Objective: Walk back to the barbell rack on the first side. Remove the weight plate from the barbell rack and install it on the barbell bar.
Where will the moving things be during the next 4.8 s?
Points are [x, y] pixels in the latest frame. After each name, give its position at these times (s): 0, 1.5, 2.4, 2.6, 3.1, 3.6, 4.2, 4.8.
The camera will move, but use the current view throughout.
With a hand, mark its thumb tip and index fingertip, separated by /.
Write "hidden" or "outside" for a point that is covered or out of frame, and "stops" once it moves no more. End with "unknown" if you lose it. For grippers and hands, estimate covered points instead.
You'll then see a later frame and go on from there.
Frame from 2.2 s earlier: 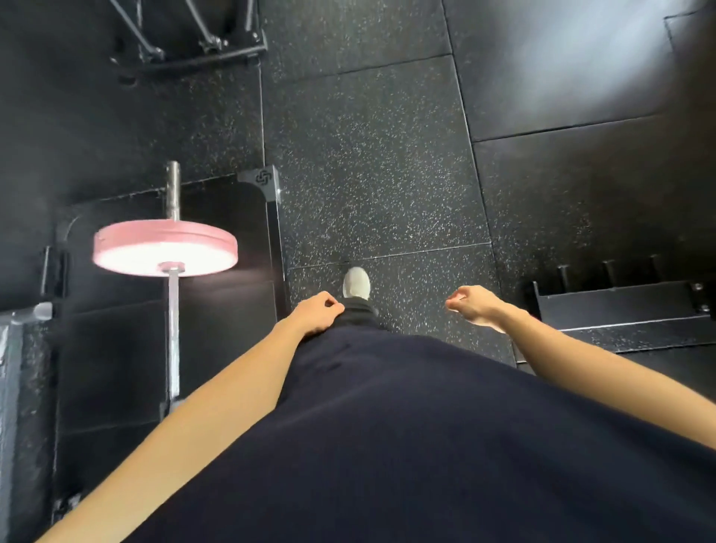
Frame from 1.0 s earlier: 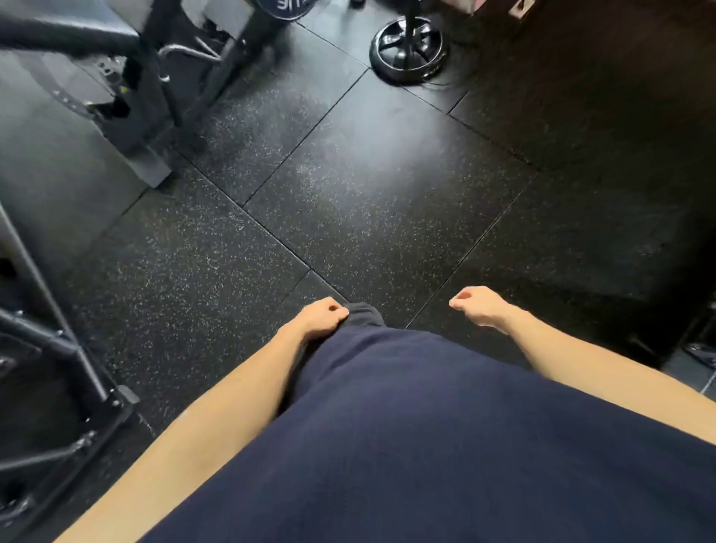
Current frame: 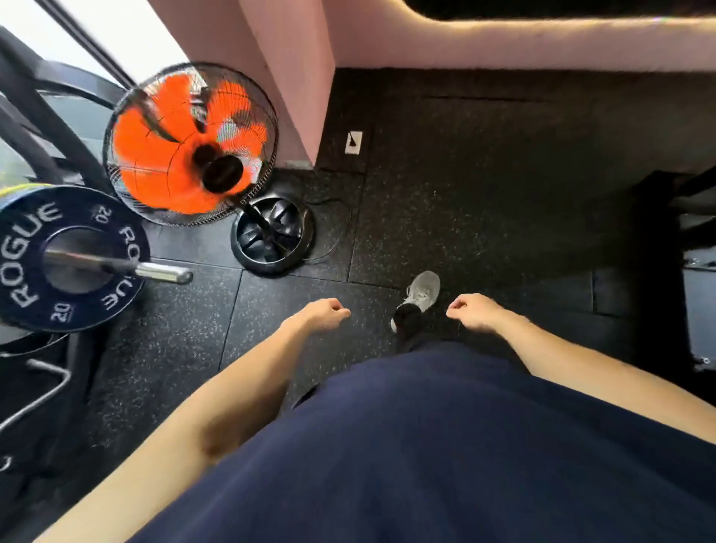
left hand: [348, 311]/[342, 314] [584, 30]/[576, 42] outside unknown
right hand: [447, 311]/[449, 313] [578, 107]/[574, 131] outside unknown

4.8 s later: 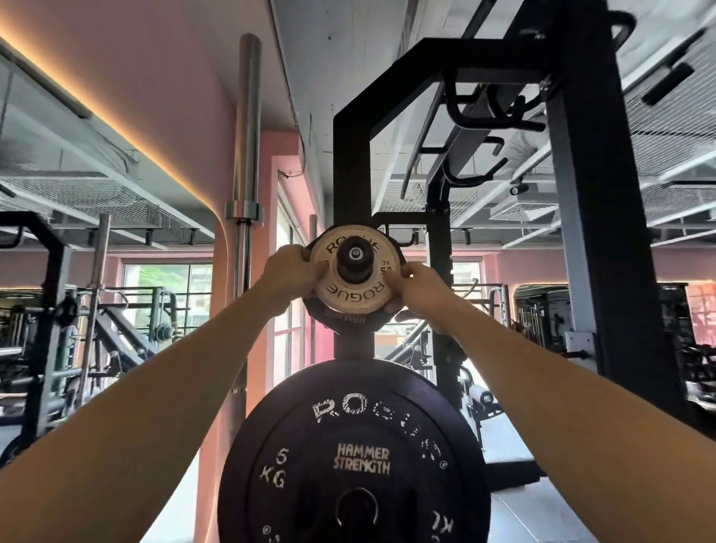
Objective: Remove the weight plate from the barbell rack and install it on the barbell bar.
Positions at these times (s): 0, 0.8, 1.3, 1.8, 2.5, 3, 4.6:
small white Rogue weight plate: [355, 270] [500, 300] hidden hidden hidden hidden outside
left hand: [325, 263]/[319, 266] [422, 293]/[400, 276] unknown
right hand: [386, 271]/[391, 279] [580, 309]/[583, 327] unknown

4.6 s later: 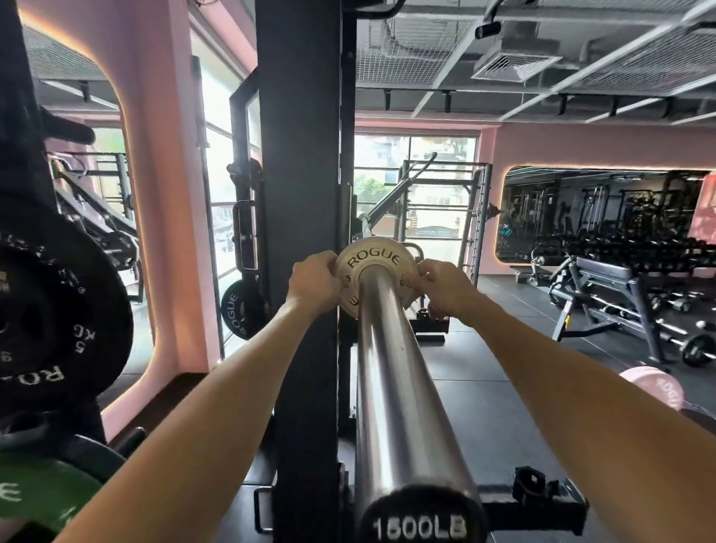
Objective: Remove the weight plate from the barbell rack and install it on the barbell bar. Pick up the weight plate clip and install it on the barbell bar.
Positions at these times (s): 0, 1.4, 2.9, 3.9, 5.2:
black barbell collar clip: [530, 485] [530, 485] [536, 482] [638, 451] outside
left hand: [333, 282]/[343, 276] [470, 389]/[461, 367] [533, 495]/[532, 485] [610, 414]/[596, 420] unknown
right hand: [405, 274]/[416, 283] [528, 370]/[533, 358] [564, 490]/[564, 488] outside/[690, 441] [614, 528]/[559, 534]

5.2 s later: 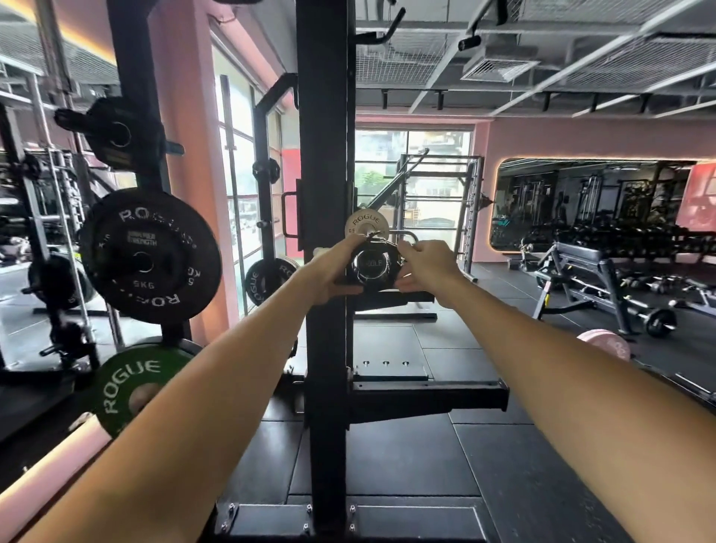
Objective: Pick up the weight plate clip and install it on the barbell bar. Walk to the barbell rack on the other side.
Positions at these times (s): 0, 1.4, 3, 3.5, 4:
black barbell collar clip: [375, 264] [369, 227] [366, 227] [363, 229] hidden
left hand: [374, 231]/[361, 252] [362, 219]/[364, 232] [361, 221]/[366, 241] [355, 286]/[346, 289] [378, 496]/[368, 499]
right hand: [398, 243]/[399, 260] [378, 219]/[384, 235] [378, 217]/[380, 233] [376, 289]/[381, 284] [411, 516]/[423, 501]

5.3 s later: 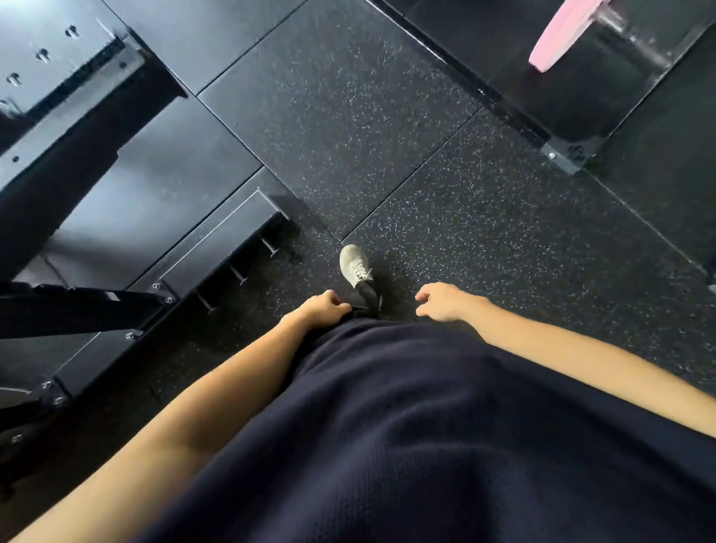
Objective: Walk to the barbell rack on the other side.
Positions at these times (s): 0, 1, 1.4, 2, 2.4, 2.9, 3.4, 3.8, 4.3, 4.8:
left hand: [348, 299]/[337, 299] outside outside outside outside outside outside outside outside outside
right hand: [417, 305]/[416, 293] outside outside outside outside outside outside outside outside outside

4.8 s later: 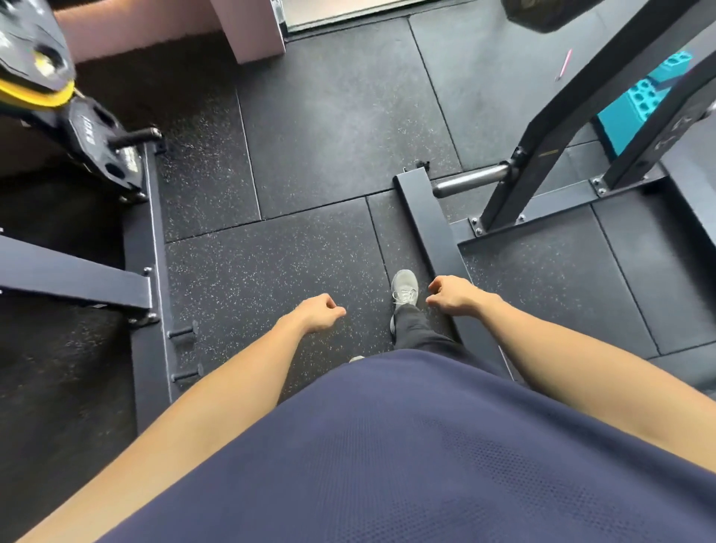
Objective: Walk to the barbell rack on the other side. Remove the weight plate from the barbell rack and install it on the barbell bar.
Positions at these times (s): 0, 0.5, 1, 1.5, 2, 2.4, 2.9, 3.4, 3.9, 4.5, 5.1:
left hand: [343, 305]/[335, 308] [322, 218]/[317, 228] [254, 125]/[253, 136] [244, 23]/[241, 37] outside/[219, 2] outside outside unknown
right hand: [432, 295]/[433, 288] [386, 173]/[392, 175] [336, 91]/[341, 84] [322, 8]/[333, 18] outside outside outside outside unknown

